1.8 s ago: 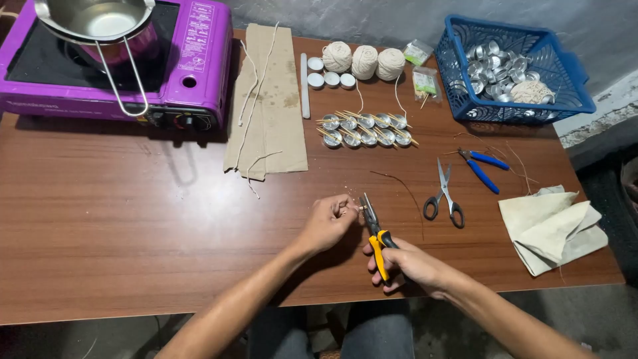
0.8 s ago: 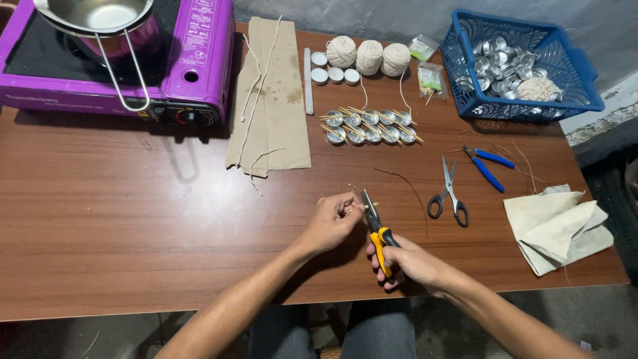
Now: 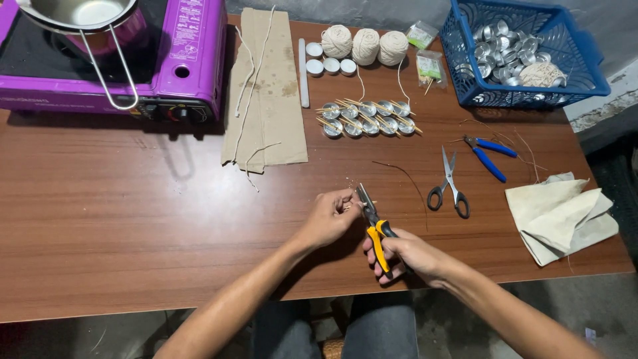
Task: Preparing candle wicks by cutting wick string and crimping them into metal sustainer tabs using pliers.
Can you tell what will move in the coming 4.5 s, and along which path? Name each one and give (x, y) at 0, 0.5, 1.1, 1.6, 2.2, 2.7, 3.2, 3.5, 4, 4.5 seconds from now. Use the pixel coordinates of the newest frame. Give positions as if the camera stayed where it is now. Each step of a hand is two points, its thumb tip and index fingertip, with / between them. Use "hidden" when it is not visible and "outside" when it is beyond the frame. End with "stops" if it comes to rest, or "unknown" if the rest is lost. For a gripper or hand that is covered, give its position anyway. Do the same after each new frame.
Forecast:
yellow and black needle-nose pliers: (375, 224) (373, 223) (423, 198) (396, 173) (384, 178) stops
small wick with toothpick holder: (359, 204) (356, 201) (360, 205) (362, 197) (358, 190) (363, 194) (365, 195) (366, 198) (365, 200) (361, 192)
left hand: (359, 207)/(359, 215) (355, 204)/(356, 211) (354, 205)/(357, 209) (356, 208)/(353, 208) (349, 201)/(343, 206) (350, 203)/(352, 204) (358, 206)/(357, 203) (359, 208)/(358, 206) (357, 206)/(357, 207) (356, 198)/(354, 200)
right hand: (381, 255)/(366, 249) (384, 255)/(363, 245) (397, 217)/(404, 208) (381, 185)/(383, 181) (382, 190)/(387, 168) (368, 197)/(363, 184) (367, 198)/(365, 187) (369, 200)/(367, 194) (369, 199)/(367, 196) (367, 196)/(364, 181)

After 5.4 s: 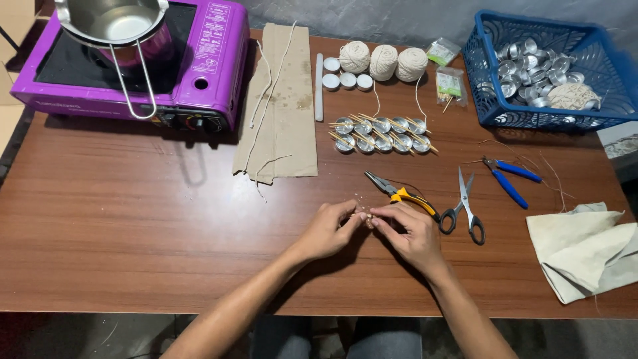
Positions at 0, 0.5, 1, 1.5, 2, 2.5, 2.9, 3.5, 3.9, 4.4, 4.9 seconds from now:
yellow and black needle-nose pliers: (399, 194) (396, 195) (433, 172) (403, 202) (399, 206) (398, 207) (400, 210) stops
small wick with toothpick holder: (366, 215) (357, 207) (356, 205) (350, 199) (356, 206) (355, 207) (355, 209) (358, 210) stops
left hand: (365, 216)/(361, 223) (347, 208)/(349, 215) (349, 205)/(350, 212) (343, 200)/(343, 209) (349, 205)/(346, 212) (349, 207)/(348, 214) (351, 208)/(349, 215) (351, 209)/(351, 219) (354, 211)/(353, 219) (351, 211)/(352, 218) (358, 213)/(358, 219)
right hand: (373, 218)/(370, 211) (396, 211)/(408, 204) (439, 176)/(434, 206) (400, 217)/(412, 216) (397, 220)/(406, 215) (398, 220)/(407, 216) (398, 221)/(413, 217) (396, 222)/(413, 217) (399, 221)/(418, 219) stops

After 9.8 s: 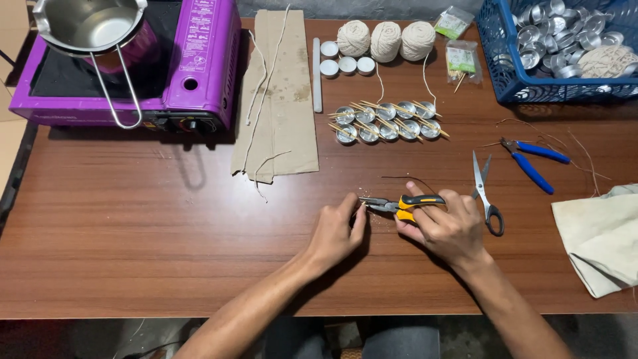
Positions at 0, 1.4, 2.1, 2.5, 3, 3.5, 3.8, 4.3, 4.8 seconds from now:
yellow and black needle-nose pliers: (402, 207) (400, 205) (399, 204) (397, 203) (396, 207) (415, 187) (412, 217) (380, 235) (379, 232)
small wick with toothpick holder: (364, 203) (364, 202) (364, 201) (362, 201) (361, 200) (347, 187) (352, 188) (360, 203) (359, 204)
left hand: (365, 210)/(360, 214) (367, 210)/(362, 214) (365, 208)/(359, 212) (366, 209)/(362, 214) (366, 209)/(360, 214) (344, 188)/(346, 197) (349, 190)/(349, 202) (358, 206)/(354, 220) (357, 206)/(357, 219)
right hand: (399, 215)/(421, 214) (397, 210)/(415, 210) (397, 209)/(416, 210) (396, 211)/(416, 213) (397, 214)/(416, 218) (409, 199)/(427, 207) (418, 223)/(395, 232) (385, 246)/(360, 250) (383, 243)/(356, 250)

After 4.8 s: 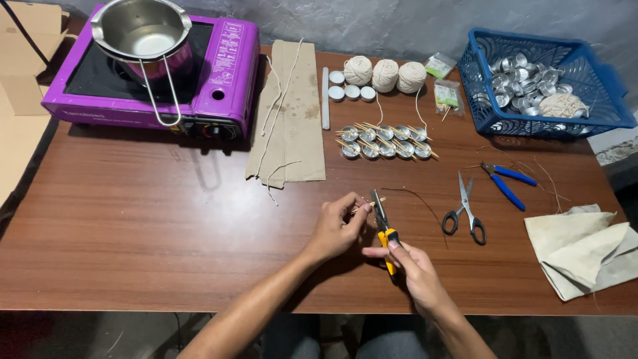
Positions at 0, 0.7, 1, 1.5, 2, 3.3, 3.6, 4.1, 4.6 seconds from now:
right hand: (390, 241)/(364, 249) (391, 244)/(376, 264) (389, 246)/(384, 252) (388, 256)/(381, 252) (384, 256)/(385, 256) (383, 260)/(378, 251) (386, 257)/(373, 250) (387, 257)/(383, 248) (387, 257)/(377, 251)

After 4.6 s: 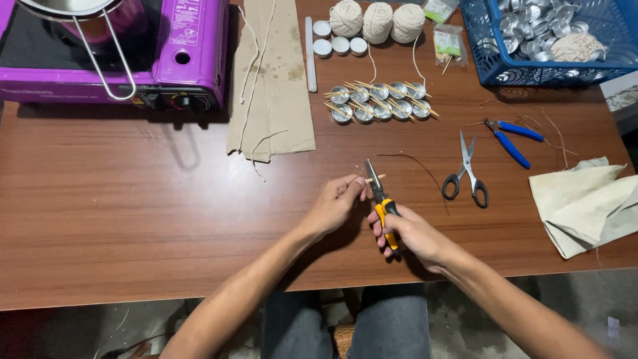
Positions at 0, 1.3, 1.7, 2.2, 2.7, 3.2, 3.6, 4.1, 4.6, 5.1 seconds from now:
yellow and black needle-nose pliers: (383, 203) (416, 167) (404, 173) (413, 178) (426, 161) (421, 152) (412, 166) (406, 172) (406, 176) (403, 177)
small wick with toothpick holder: (369, 181) (373, 184) (374, 187) (379, 194) (364, 175) (358, 167) (359, 169) (362, 174) stops
left hand: (363, 180)/(366, 199) (366, 187)/(360, 202) (369, 193)/(363, 200) (364, 203)/(365, 199) (356, 177)/(351, 194) (350, 168)/(347, 188) (352, 171)/(347, 190) (358, 174)/(355, 191) (360, 181)/(357, 193) (360, 183)/(354, 193)
right hand: (382, 231)/(371, 224) (398, 175)/(401, 157) (383, 184)/(387, 164) (382, 193)/(392, 181) (425, 181)/(433, 152) (420, 162)/(425, 165) (402, 179)/(416, 175) (397, 182)/(408, 176) (403, 183)/(417, 182) (398, 185)/(413, 185)

